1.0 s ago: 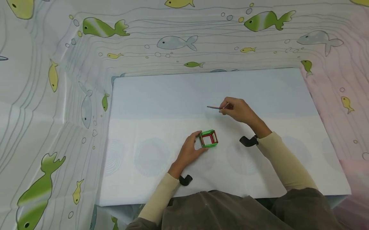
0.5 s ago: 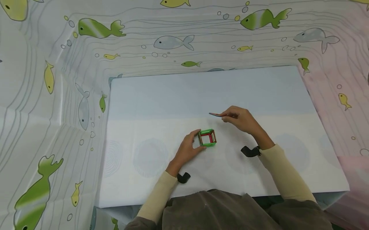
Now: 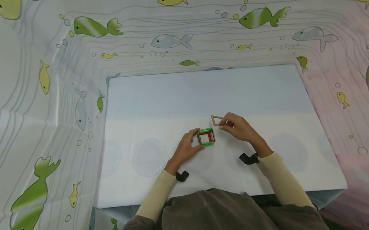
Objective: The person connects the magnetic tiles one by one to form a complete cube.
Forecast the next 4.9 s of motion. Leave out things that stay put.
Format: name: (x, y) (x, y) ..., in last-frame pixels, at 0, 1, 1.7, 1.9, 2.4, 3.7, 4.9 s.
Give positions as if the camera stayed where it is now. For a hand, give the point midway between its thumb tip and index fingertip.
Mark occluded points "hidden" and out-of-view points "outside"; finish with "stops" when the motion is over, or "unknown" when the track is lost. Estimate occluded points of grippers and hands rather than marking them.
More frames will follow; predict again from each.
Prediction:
orange square magnetic tile: (219, 121) (206, 135) stops
right hand: (217, 128) (206, 143) (205, 143) (208, 139) (207, 135) stops

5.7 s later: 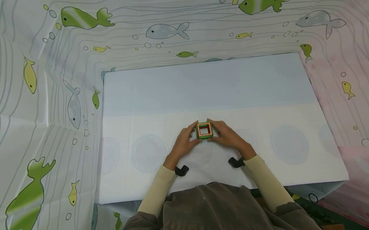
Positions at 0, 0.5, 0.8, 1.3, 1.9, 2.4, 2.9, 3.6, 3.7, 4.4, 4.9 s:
right hand: (205, 130) (205, 130) (205, 130) (206, 130) (211, 139) (202, 140) (202, 140) (208, 118) (204, 120) (205, 118) (200, 128)

